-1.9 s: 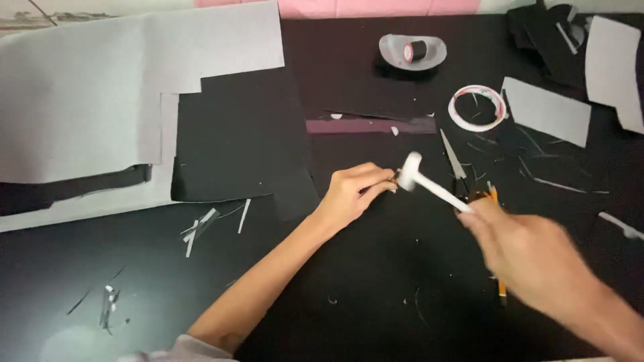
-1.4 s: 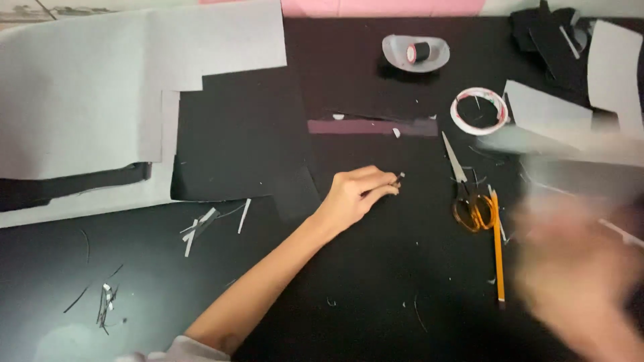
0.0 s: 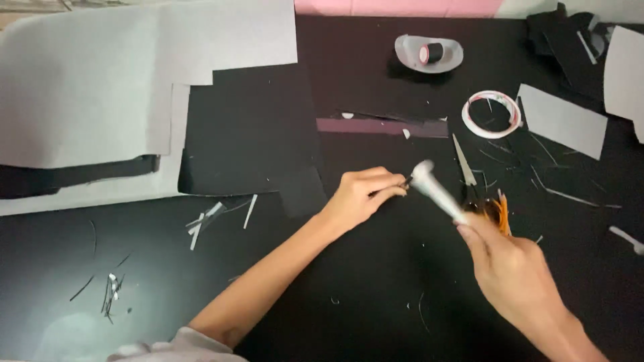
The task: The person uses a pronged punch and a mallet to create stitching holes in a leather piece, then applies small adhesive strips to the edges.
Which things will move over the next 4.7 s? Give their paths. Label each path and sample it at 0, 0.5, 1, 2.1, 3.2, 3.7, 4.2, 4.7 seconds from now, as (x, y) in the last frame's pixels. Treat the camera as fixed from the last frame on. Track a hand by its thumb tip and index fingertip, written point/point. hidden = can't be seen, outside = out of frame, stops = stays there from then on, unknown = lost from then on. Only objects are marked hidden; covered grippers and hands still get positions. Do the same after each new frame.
white mallet: (441, 197) (428, 143) (433, 151) stops
metal pronged punch: (408, 181) (410, 184) (397, 188) (425, 184) (417, 237) (406, 199) (429, 182) (429, 182)
black leather card holder with white tape tab: hidden hidden (402, 213) (402, 213) (357, 183) (373, 192) (410, 214) (451, 193)
left hand: (403, 190)/(406, 184) (408, 189)/(407, 187) (399, 191)/(392, 185) (373, 173)/(371, 162) (367, 183)/(363, 164) (393, 199)/(377, 166) (440, 207)/(410, 153) (419, 196)/(413, 191)
right hand: (500, 237)/(491, 225) (439, 163)/(446, 156) (402, 197)/(401, 183) (420, 187)/(419, 183) (403, 218)/(402, 222) (408, 192)/(406, 198) (445, 216)/(430, 250) (465, 204)/(463, 231)

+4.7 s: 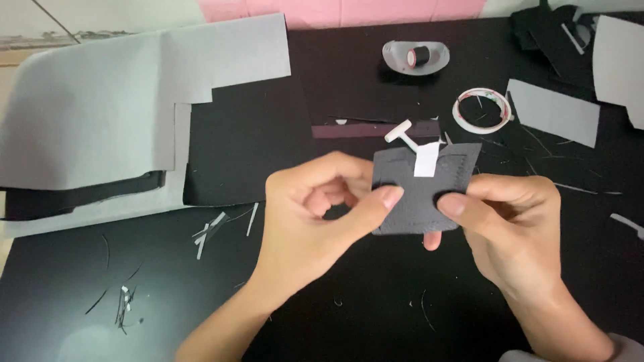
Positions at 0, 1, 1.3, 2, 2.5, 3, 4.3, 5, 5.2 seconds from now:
black leather card holder with white tape tab: (421, 189) (423, 162) (422, 164) (427, 164) (426, 164) (426, 159) (363, 201) stops
left hand: (392, 194)/(387, 190) (390, 191)/(383, 186) (394, 198)/(385, 188) (392, 192)/(390, 183) (392, 187)/(385, 183) (398, 203)/(393, 169) (356, 177)/(352, 169) (362, 171)/(362, 160) (358, 167)/(359, 158)
right hand: (442, 200)/(444, 227) (479, 157)/(441, 165) (463, 165)/(464, 206) (467, 168)/(505, 203) (468, 155)/(486, 188) (465, 146)/(452, 166) (475, 143)/(472, 133) (419, 96)/(424, 98) (412, 102)/(421, 103)

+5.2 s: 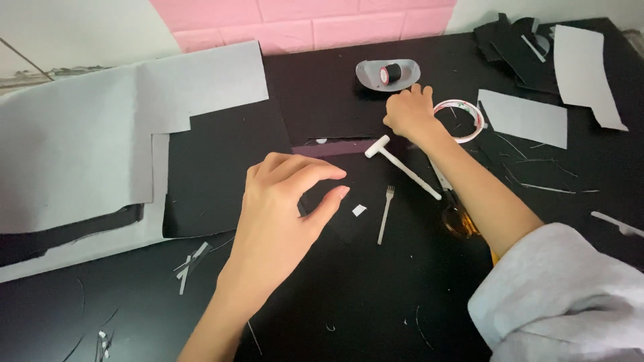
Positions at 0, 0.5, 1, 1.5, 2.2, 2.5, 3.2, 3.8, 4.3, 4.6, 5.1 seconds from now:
needle with black thread: hidden (411, 84) (398, 89) (385, 123) (260, 98) (259, 112) (282, 145) (405, 72) (384, 165) (368, 150) (356, 143)
left hand: (342, 188)/(342, 179) (330, 176)/(333, 169) (347, 179)/(350, 174) (379, 135)/(379, 126) (242, 92)/(252, 101) (246, 111)/(255, 115) (272, 145)/(275, 150) (267, 166)/(270, 171) (380, 167)/(376, 167) (367, 158)/(371, 157) (346, 142)/(353, 135)
right hand: (392, 117)/(401, 118) (418, 76)/(411, 86) (407, 87)/(427, 93) (392, 114)/(393, 123) (447, 108)/(444, 126) (498, 81)/(482, 92) (475, 47)/(466, 66) (440, 62)/(429, 62) (389, 93)/(373, 95) (398, 101)/(393, 83) (362, 148)/(357, 151)

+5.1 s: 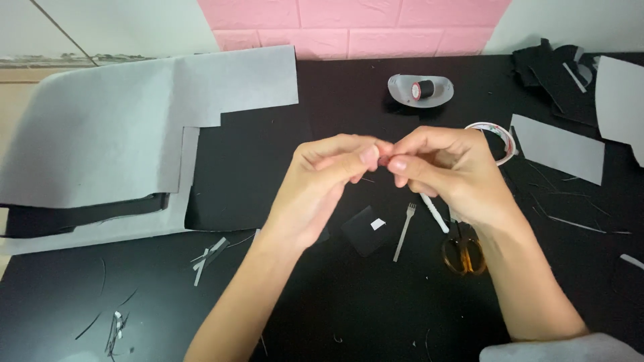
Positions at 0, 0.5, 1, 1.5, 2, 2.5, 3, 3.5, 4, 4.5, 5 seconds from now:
left hand: (378, 157)/(387, 150) (378, 153)/(387, 144) (382, 172)/(386, 171) (383, 173)/(385, 170) (385, 161)/(387, 156) (391, 156)/(391, 158) (392, 154)/(391, 157) (390, 156)/(390, 160) (389, 157)/(394, 151) (389, 157)/(389, 140) (378, 153)/(383, 146)
right hand: (393, 164)/(386, 166) (397, 161)/(396, 165) (399, 158)/(396, 154) (398, 157)/(397, 157) (410, 144)/(390, 157) (395, 171)/(380, 172) (392, 161)/(386, 167) (400, 151)/(404, 155) (408, 158)/(402, 152) (409, 153)/(399, 156) (399, 151)/(391, 150)

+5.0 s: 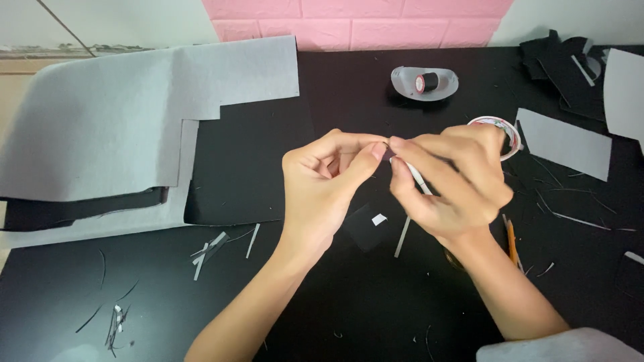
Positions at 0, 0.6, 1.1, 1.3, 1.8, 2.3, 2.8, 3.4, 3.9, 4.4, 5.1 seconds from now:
needle with black thread: (387, 144) (395, 149) (396, 146) (396, 146) (397, 142) (397, 148) (399, 152) (395, 151) (406, 150) (410, 150) (408, 156)
left hand: (381, 147)/(386, 141) (389, 149)/(395, 154) (388, 148)/(399, 145) (390, 150)/(396, 144) (388, 149)/(392, 138) (389, 151)/(396, 148) (392, 153)/(397, 163) (386, 153)/(391, 146) (392, 149)/(401, 145) (392, 150)/(402, 141) (399, 157)/(401, 147)
right hand: (402, 146)/(394, 145) (402, 138)/(404, 148) (404, 138)/(406, 148) (401, 140)/(404, 149) (400, 137)/(404, 138) (401, 143)/(402, 144) (403, 145)/(407, 155) (401, 148)/(406, 142) (410, 147)/(411, 154) (416, 147)/(418, 155) (415, 151)/(415, 156)

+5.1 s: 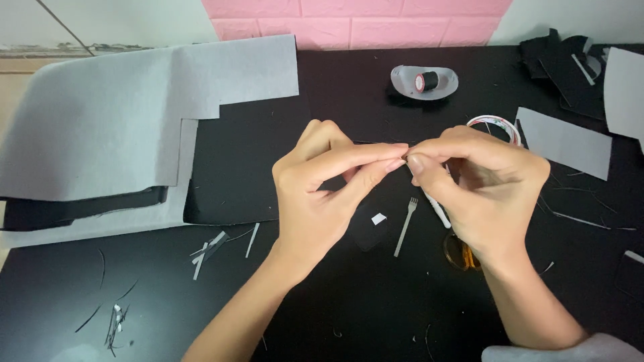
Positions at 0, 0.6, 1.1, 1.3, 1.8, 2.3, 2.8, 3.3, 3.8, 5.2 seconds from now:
needle with black thread: (406, 157) (402, 152) (410, 150) (407, 156) (411, 161) (406, 167) (395, 163) (396, 164) (400, 165) (412, 171)
left hand: (396, 157)/(398, 147) (387, 143)/(393, 146) (387, 146)/(398, 144) (391, 149)/(398, 146) (394, 157)/(400, 152) (374, 146)/(392, 164) (366, 143)/(384, 155) (344, 131)/(361, 144) (389, 164)/(391, 157) (400, 167)/(396, 184)
right hand: (412, 152)/(412, 156) (406, 150)/(406, 155) (414, 152)/(417, 159) (414, 158)/(415, 163) (411, 165)/(412, 167) (403, 172)/(405, 176) (405, 166)/(405, 163) (413, 158)/(416, 154) (418, 161)/(407, 162) (419, 162)/(422, 165)

